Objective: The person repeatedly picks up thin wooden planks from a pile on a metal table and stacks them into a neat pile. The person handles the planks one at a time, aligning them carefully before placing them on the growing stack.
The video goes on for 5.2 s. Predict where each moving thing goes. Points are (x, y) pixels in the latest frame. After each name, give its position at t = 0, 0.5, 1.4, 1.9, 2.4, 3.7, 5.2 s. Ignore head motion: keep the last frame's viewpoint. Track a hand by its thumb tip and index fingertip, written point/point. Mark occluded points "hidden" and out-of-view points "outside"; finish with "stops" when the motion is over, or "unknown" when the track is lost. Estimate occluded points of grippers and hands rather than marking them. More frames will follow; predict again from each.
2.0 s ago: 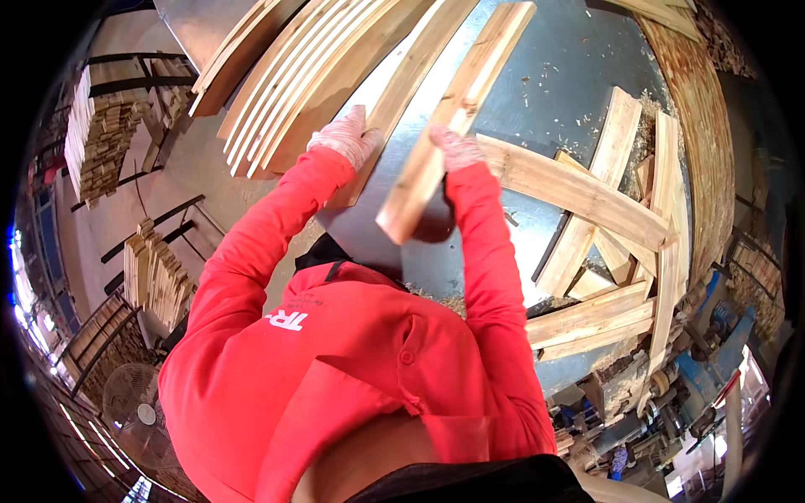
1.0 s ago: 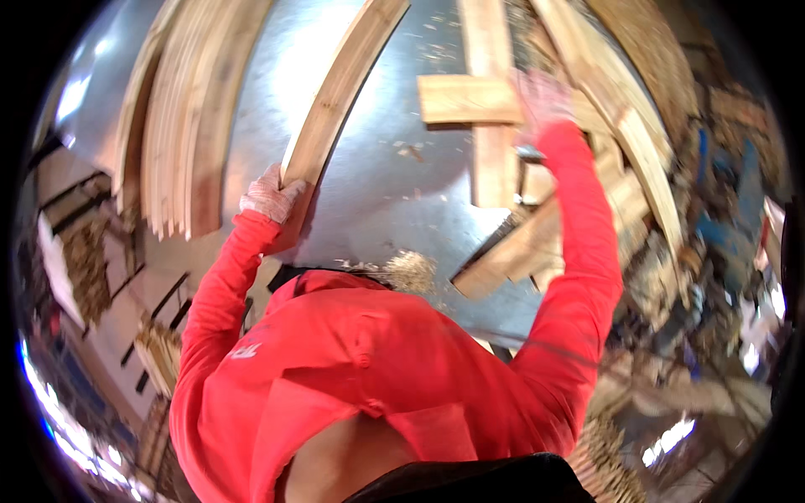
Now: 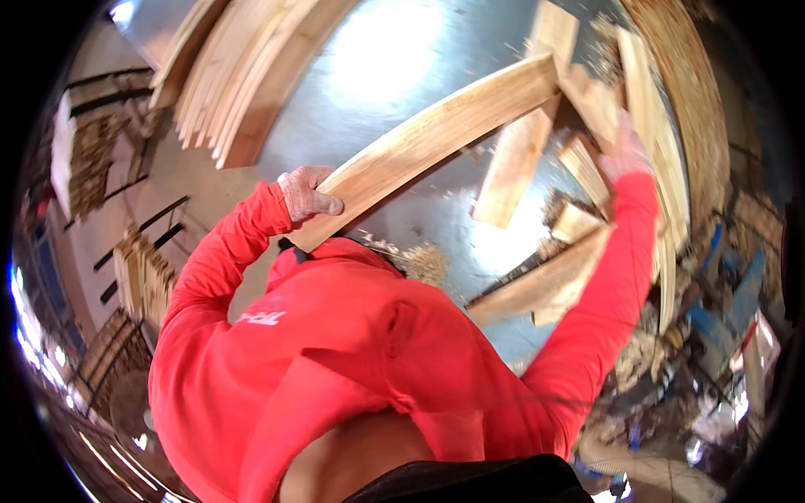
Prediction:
wooden plank: (421, 141) (298, 74) hidden hidden hidden hidden hidden
wooden plank: (614, 138) (551, 109) (304, 92) (331, 65) hidden hidden hidden
wooden plank: (525, 126) (525, 126) (525, 126) (444, 121) (342, 57) hidden hidden
wooden plank: hidden hidden hidden (614, 101) (523, 21) (326, 79) hidden
wooden plank: hidden hidden hidden hidden hidden (459, 147) outside
left hand: (343, 209)/(345, 191) (399, 125)/(388, 81) (308, 135)/(271, 87) (409, 149)/(437, 171) (261, 126)/(254, 97) (444, 193)/(441, 179) (204, 30)/(196, 16)
right hand: (609, 149)/(621, 107) (615, 64)/(605, 65) (315, 77)/(350, 58) (451, 105)/(456, 114) (583, 72)/(593, 42) (464, 150)/(464, 130) (215, 42)/(221, 26)

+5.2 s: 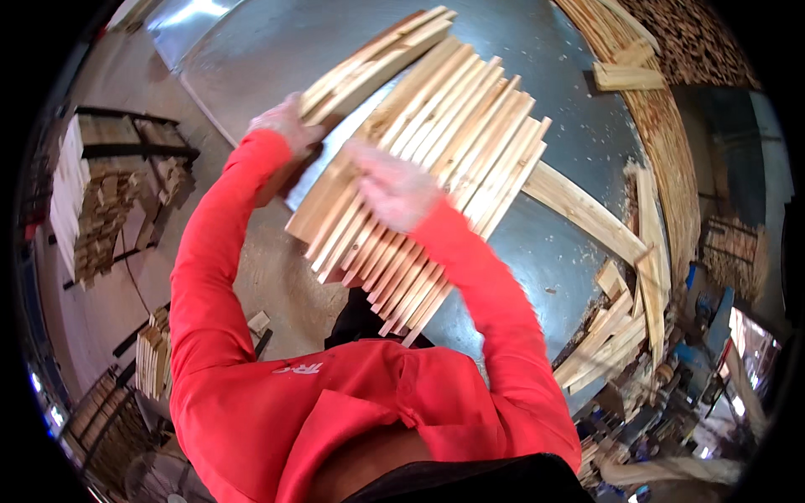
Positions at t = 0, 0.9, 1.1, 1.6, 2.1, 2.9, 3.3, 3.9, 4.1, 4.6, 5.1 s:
wooden plank: (365, 82) (503, 208) (503, 208) (503, 208) hidden hidden hidden hidden hidden hidden hidden
wooden plank: (585, 211) (544, 280) (542, 289) (474, 219) (460, 216) hidden hidden hidden hidden hidden hidden
wooden plank: hidden (597, 222) (592, 206) (615, 208) (477, 235) (470, 239) (470, 239) hidden hidden hidden hidden
wooden plank: hidden hidden hidden hidden hidden (571, 315) (546, 277) (510, 307) (555, 306) (343, 99) (370, 84)
wooden plank: hidden hidden hidden hidden hidden hidden hidden (592, 309) (592, 309) (576, 290) (591, 278)
left hand: (315, 127)/(293, 98) (514, 298)/(508, 281) (509, 321)/(498, 309) (432, 277)/(427, 251) (462, 293)/(460, 262) (552, 327)/(547, 309) (524, 298)/(517, 283) (500, 299)/(494, 282) (525, 332)/(505, 300) (310, 144)/(295, 124) (341, 95)/(301, 53)
right hand: (375, 173)/(373, 149) (598, 248)/(610, 219) (609, 239)/(617, 216) (615, 228)/(625, 221) (472, 243)/(474, 222) (612, 326)/(614, 310) (572, 361)/(597, 357) (560, 341)/(579, 327) (529, 333)/(524, 303) (557, 286)/(585, 241) (578, 287)/(592, 248)

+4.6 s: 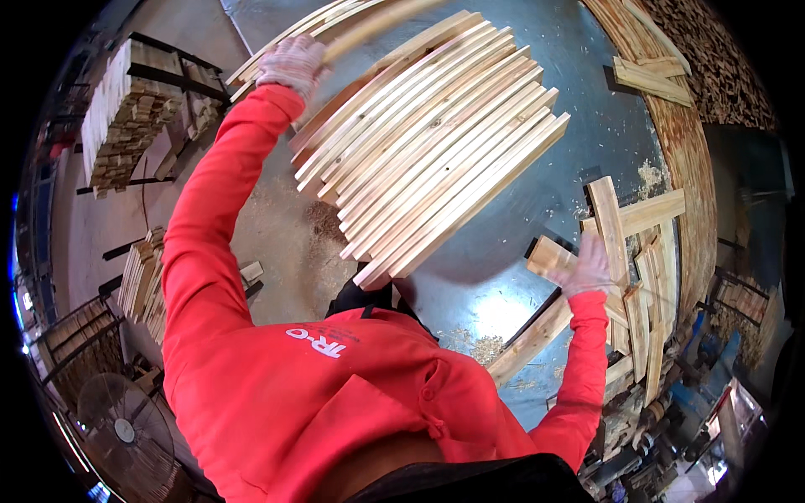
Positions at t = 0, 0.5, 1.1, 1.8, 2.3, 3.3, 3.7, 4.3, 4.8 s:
wooden plank: (358, 31) (387, 29) (405, 48) (405, 48) (405, 48) hidden hidden hidden hidden
wooden plank: (572, 270) (590, 264) (532, 251) (512, 193) hidden hidden hidden hidden hidden
wooden plank: (610, 233) (610, 233) (598, 228) (483, 181) (482, 184) hidden hidden hidden hidden
wooden plank: (535, 340) (535, 340) (535, 340) (535, 340) (601, 343) (611, 178) (377, 80) (368, 83) hidden
wooden plank: (644, 213) (644, 213) (644, 213) (644, 213) (624, 226) (368, 51) (339, 33) (328, 31) hidden
stack of wooden planks: (428, 145) (428, 145) (428, 145) (428, 145) (428, 145) (428, 145) (428, 145) (428, 145) (441, 155)
left hand: (324, 69)/(316, 51) (361, 36)/outside (495, 260)/(486, 236) (446, 247)/(458, 193) (586, 239)/(597, 213) (305, 115)/(295, 76) (288, 88)/(293, 58) (278, 78)/(279, 35) (414, 96)/(395, 73)
right hand: (553, 267)/(588, 221) (576, 276)/(596, 234) (592, 270)/(621, 253) (535, 232)/(574, 227) (624, 339)/(616, 300) (593, 198)/(615, 145) (394, 74)/(366, 75) (361, 87)/(378, 62) (494, 208)/(522, 216)

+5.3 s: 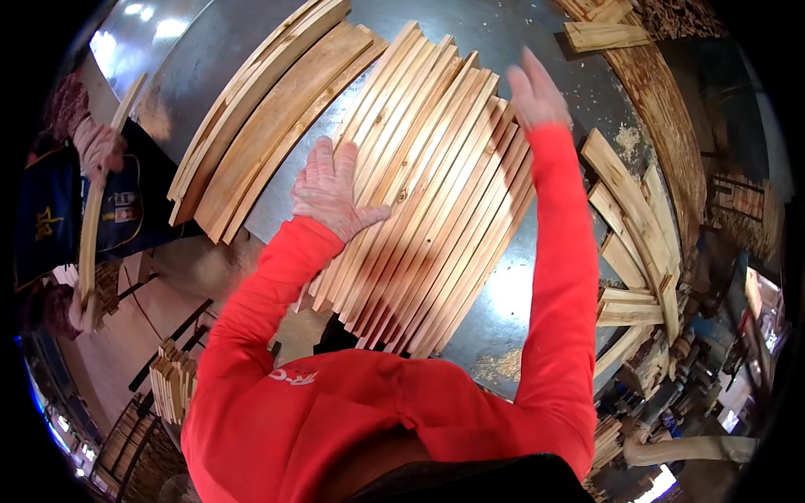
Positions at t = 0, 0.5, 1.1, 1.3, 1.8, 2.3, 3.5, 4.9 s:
wooden plank: hidden (458, 120) (634, 61) (332, 59) (297, 78) (280, 115) (252, 64) hidden
stack of wooden planks: (421, 195) (413, 201) (413, 201) (413, 201) (413, 201) (413, 201) (413, 201) (413, 213)
left hand: (381, 199)/(342, 132) (405, 268)/(385, 178) (270, 186)/(255, 136) (254, 171)/(244, 131) (225, 150)/(205, 115) (227, 187)/(202, 122) (212, 120)/(184, 80) (350, 124)/(311, 117)
right hand: (515, 71)/(530, 51) (465, 45)/(510, 14) unknown

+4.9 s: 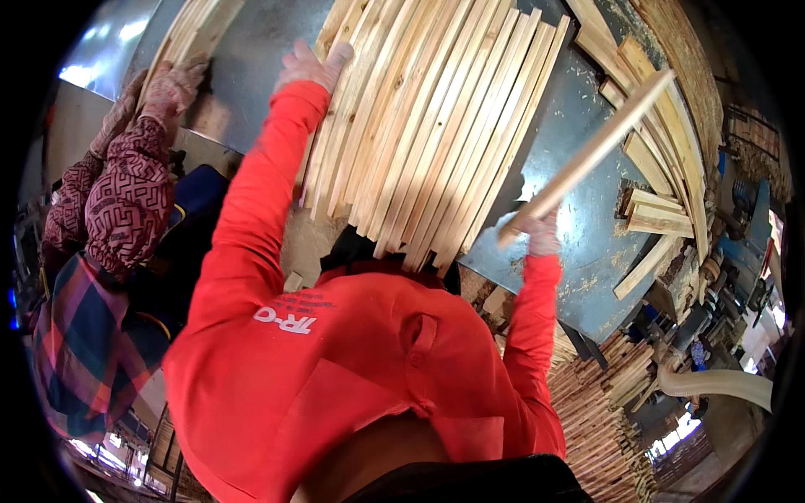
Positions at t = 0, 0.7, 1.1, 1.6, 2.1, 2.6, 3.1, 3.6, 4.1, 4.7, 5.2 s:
wooden plank: (585, 157) (438, 79) (441, 70) (430, 65) (585, 352) (509, 352) hidden hidden hidden hidden hidden
stack of wooden planks: (421, 119) (325, 84) (337, 56) (265, 24) stops
wooden plank: hidden hidden hidden hidden hidden hidden hidden (568, 7) (580, 99) (487, 54) (457, 23)
wooden plank: hidden hidden hidden hidden hidden hidden hidden outside outside outside (519, 27)
left hand: (337, 42)/(296, 48) (246, 18)/(230, 28) (241, 34)/(245, 34) (385, 87)/(398, 49) (352, 46)/(354, 15) (415, 61)/(419, 34) (488, 181)/(484, 141) (412, 33)/(399, 17) (428, 32)/(416, 18) (478, 68)/(473, 58) (456, 68)/(450, 50)
right hand: (517, 208)/(551, 186) (399, 148)/(413, 121) (369, 162)/(404, 138) (382, 153)/(386, 146) (508, 350)/(517, 352) (486, 345)/(483, 346) (590, 345)/(598, 344) (591, 7)/(601, 17) (595, 106)/(595, 123) outside (547, 106)/(545, 110)

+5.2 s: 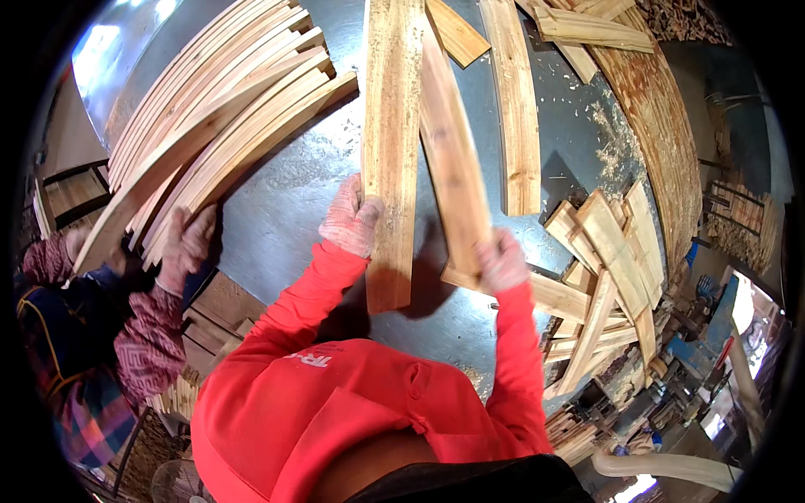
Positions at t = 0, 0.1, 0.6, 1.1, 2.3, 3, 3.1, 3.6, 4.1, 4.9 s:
wooden plank: (392, 145) (379, 144) (349, 148) (377, 181) (314, 227) (365, 155) (374, 151) (382, 123) (382, 132) (406, 129)
wooden plank: (455, 157) (410, 157) (378, 151) (411, 191) (349, 218) (391, 178) (401, 168) (402, 118) (398, 136) (414, 137)
wooden plank: (455, 31) (455, 31) outside (486, 190) (253, 189) (288, 162) stops
wooden plank: (516, 101) (516, 101) (516, 101) (516, 101) (516, 101) (501, 123) (477, 150) (439, 134) (431, 153) (433, 145)
wooden plank: hidden hidden hidden hidden hidden hidden hidden outside (500, 34) (448, 166)
left hand: (378, 202)/(379, 177) (397, 198)/(390, 180) (364, 212)/(348, 192) (388, 226)/(373, 208) (250, 215)/(235, 203) (376, 218)/(358, 194) (385, 211)/(360, 186) (396, 228)/(368, 186) (390, 216)/(368, 179) (406, 223)/(368, 158)
right hand: (475, 240)/(476, 238) (409, 295)/(418, 282) (426, 48)/(459, 12) (441, 255)/(459, 228) (345, 214)/(374, 206) (479, 189)/(498, 174) (436, 229)/(446, 201) (559, 51)/(586, 42) (584, 118)/(596, 116) (422, 298)/(425, 289)

